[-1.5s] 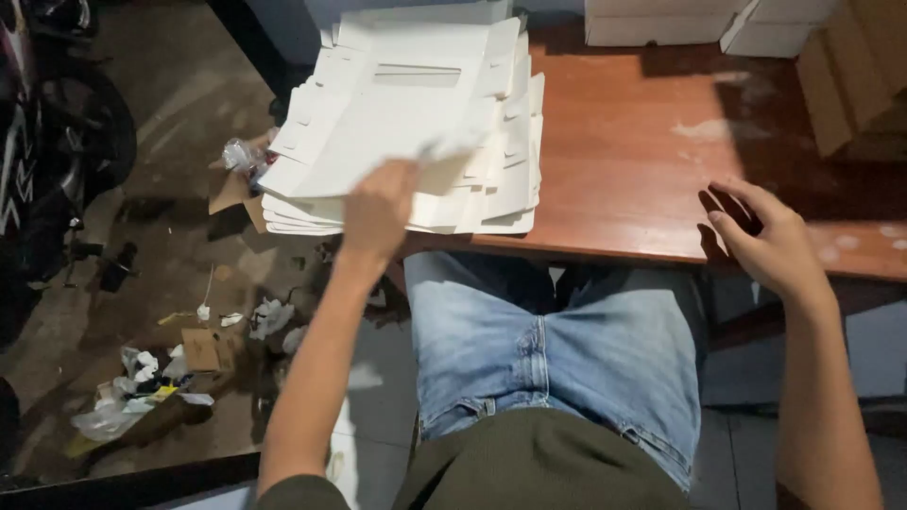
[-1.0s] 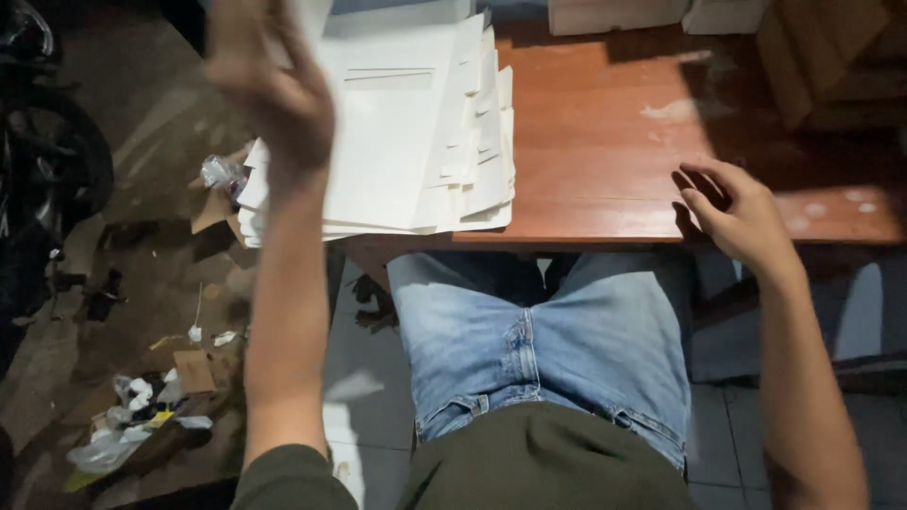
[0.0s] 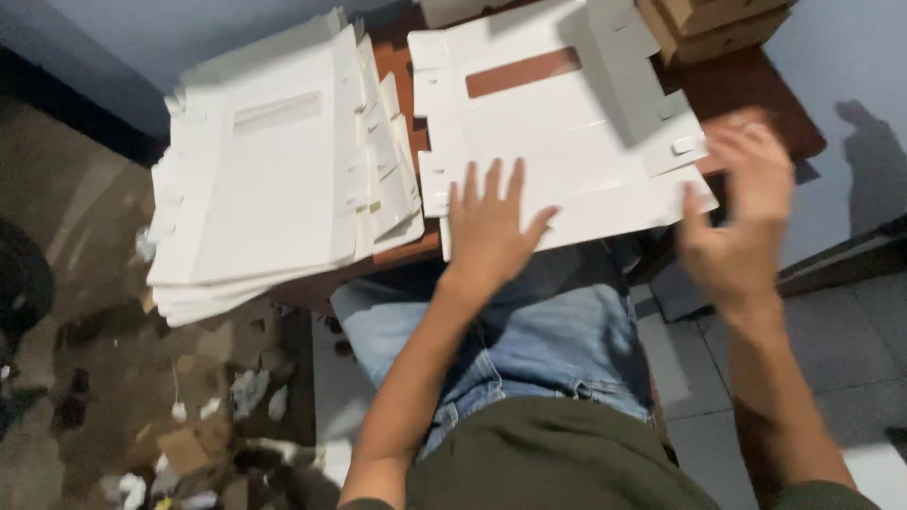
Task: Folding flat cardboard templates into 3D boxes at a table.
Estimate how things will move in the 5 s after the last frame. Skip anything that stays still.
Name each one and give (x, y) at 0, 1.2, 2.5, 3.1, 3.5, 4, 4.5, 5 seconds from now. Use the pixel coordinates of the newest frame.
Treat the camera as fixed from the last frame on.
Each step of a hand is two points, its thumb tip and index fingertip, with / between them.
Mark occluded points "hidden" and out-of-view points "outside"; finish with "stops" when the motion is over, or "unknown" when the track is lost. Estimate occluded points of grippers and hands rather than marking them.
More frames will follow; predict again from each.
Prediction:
white cardboard box template with window: (553, 130) (549, 155) (537, 141) (533, 138) stops
left hand: (555, 210)/(518, 160) (521, 118)/(484, 76) (553, 220)/(548, 167) (539, 181)/(545, 168) (535, 184)/(542, 155) (527, 240)/(498, 191) (570, 213)/(551, 166) (543, 211)/(523, 161)
right hand: (688, 182)/(701, 142) (550, 75)/(569, 28) (622, 265)/(591, 211) (664, 177)/(667, 132) (559, 254)/(539, 198) (630, 212)/(645, 156) (570, 218)/(554, 180) (603, 192)/(599, 136)

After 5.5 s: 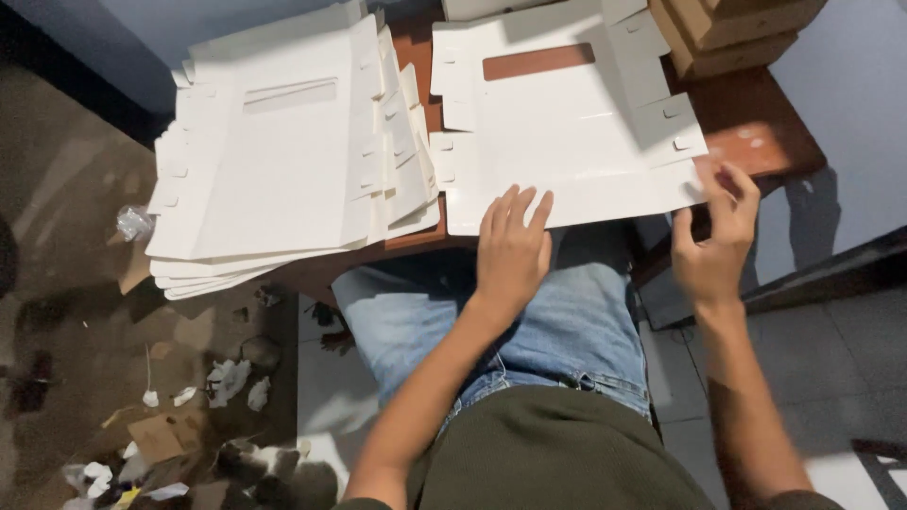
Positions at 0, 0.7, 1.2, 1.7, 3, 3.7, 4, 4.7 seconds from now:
white cardboard box template with window: (556, 113) (550, 114) (548, 114) (549, 115) (535, 117) (540, 114) (552, 112) (554, 112)
left hand: (542, 233)/(549, 195) (566, 249)/(564, 198) (567, 250)/(563, 199) (563, 250)/(565, 199) (559, 255)/(556, 198) (504, 251)/(422, 219) (551, 253)/(501, 208) (541, 257)/(507, 206)
right hand: (689, 207)/(700, 164) (684, 172)/(690, 152) (671, 145)/(724, 97) (588, 237)/(626, 185) (548, 239)/(557, 186) (553, 206)/(565, 165) stops

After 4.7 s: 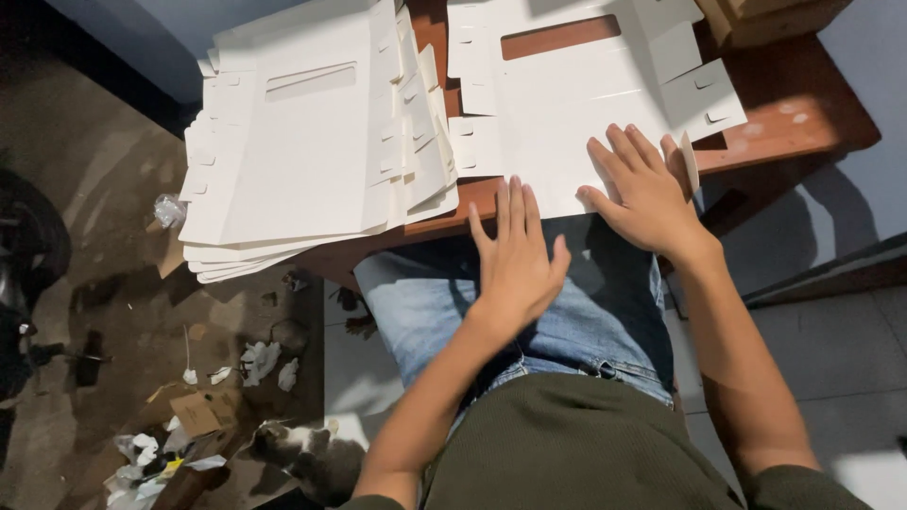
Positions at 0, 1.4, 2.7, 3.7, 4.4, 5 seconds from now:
white cardboard box template with window: (578, 89) (575, 110) (570, 113) (575, 109) (584, 108) (586, 108)
left hand: (563, 241)/(528, 189) (607, 224)/(591, 178) (601, 227)/(587, 183) (569, 217)/(553, 183) (595, 213)/(552, 165) (592, 178)/(545, 146)
right hand: (583, 190)/(592, 147) (717, 130)/(772, 77) (598, 174)/(639, 128) (598, 152)/(620, 114) stops

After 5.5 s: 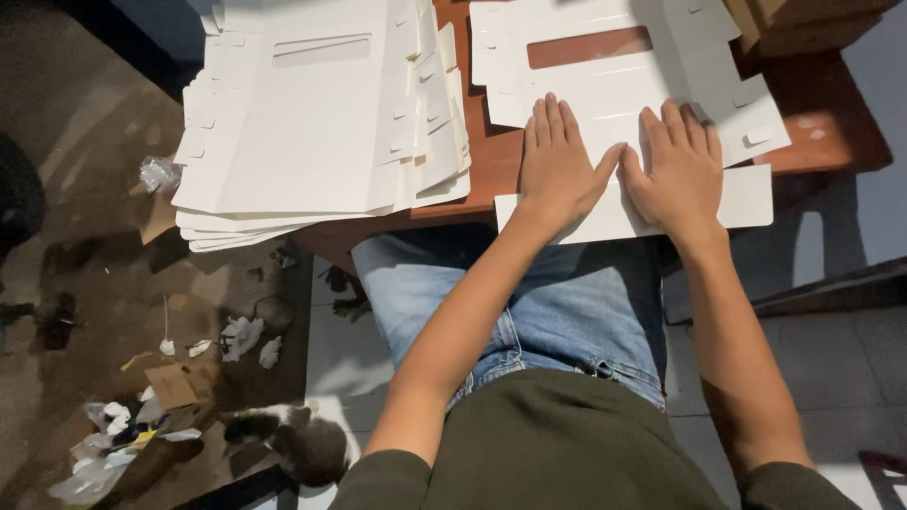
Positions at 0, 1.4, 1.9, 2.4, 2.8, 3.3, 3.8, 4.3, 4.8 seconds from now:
left hand: (622, 142)/(561, 100) (599, 187)/(570, 135) (597, 183)/(566, 132) (596, 186)/(565, 135) (589, 187)/(564, 135) (551, 162)/(552, 149) (558, 128)/(512, 44) (585, 117)/(535, 77) (607, 172)/(566, 127)
right hand: (627, 149)/(644, 112) (701, 108)/(744, 74) (616, 115)/(665, 51) (591, 97)/(653, 60) (597, 137)/(640, 84) (603, 112)/(626, 72) (613, 111)/(635, 68) stops

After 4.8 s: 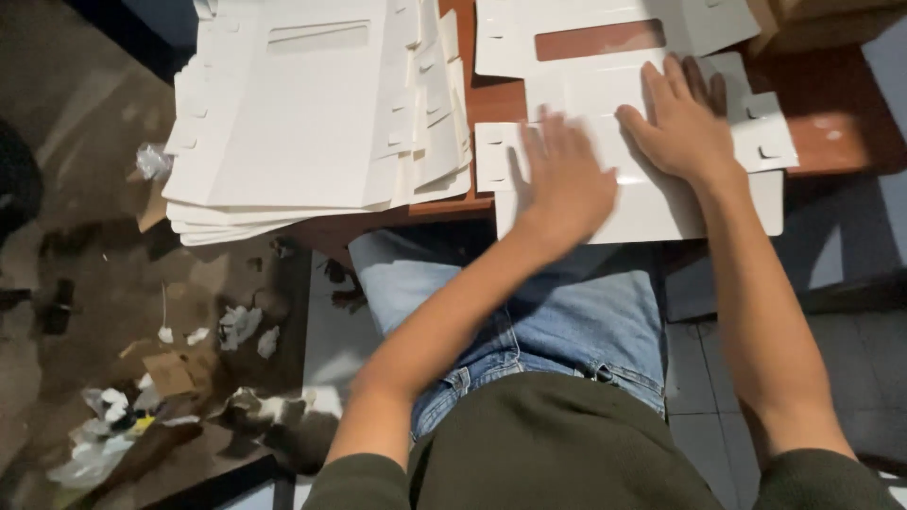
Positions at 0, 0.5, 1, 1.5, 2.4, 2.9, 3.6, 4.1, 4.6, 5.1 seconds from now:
white cardboard box template with window: (616, 99) (615, 97) (616, 111) (607, 125) (597, 134) (584, 128) (608, 131) (617, 131) (616, 129) (608, 134)
left hand: (616, 170)/(574, 122) (598, 120)/(552, 73) (588, 135)/(547, 86) (576, 153)/(535, 104) (571, 158)/(532, 108) (569, 158)/(531, 108) (579, 157)/(541, 114) stops
right hand: (623, 109)/(648, 64) (627, 107)/(652, 62) (684, 76)/(717, 39) (710, 54)/(750, 24) (656, 41)/(664, 18) (596, 82)/(636, 27) (703, 39)/(721, 30) unknown

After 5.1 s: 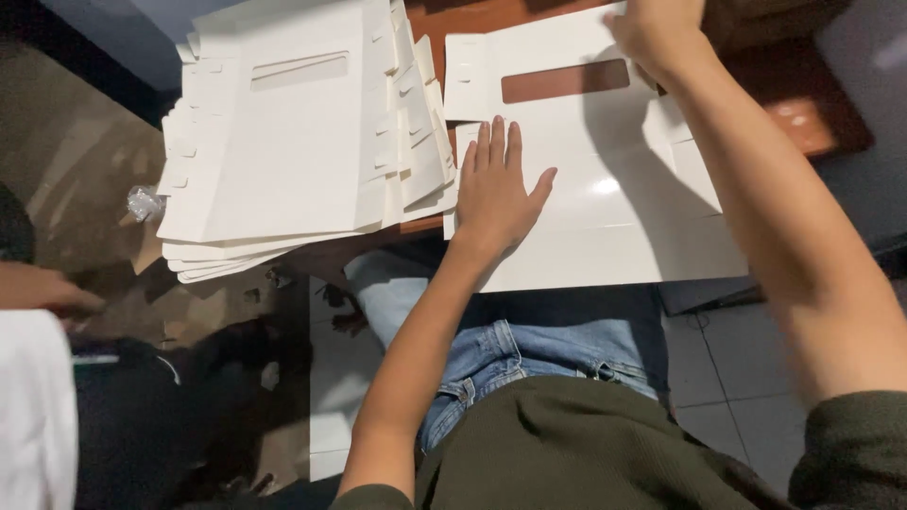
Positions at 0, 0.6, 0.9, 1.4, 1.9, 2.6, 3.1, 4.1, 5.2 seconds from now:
white cardboard box template with window: (581, 142) (580, 146) (583, 149) (587, 146) (590, 140) (595, 144) (601, 143) (594, 142) (590, 141)
left hand: (554, 168)/(513, 125) (551, 170)/(512, 124) (554, 169)/(514, 123) (523, 144)/(502, 116) (484, 93)/(455, 25) (567, 101)/(519, 62) (573, 115)/(528, 75) (561, 107)/(528, 76) (550, 116)/(540, 77)
right hand: (594, 15)/(622, 48) (559, 83)/(616, 38) (566, 106)/(620, 58) (552, 124)/(572, 89) (576, 98)/(608, 65) (576, 97)/(611, 60) (582, 100)/(616, 59) (597, 91)/(634, 59) (562, 87)/(557, 56)

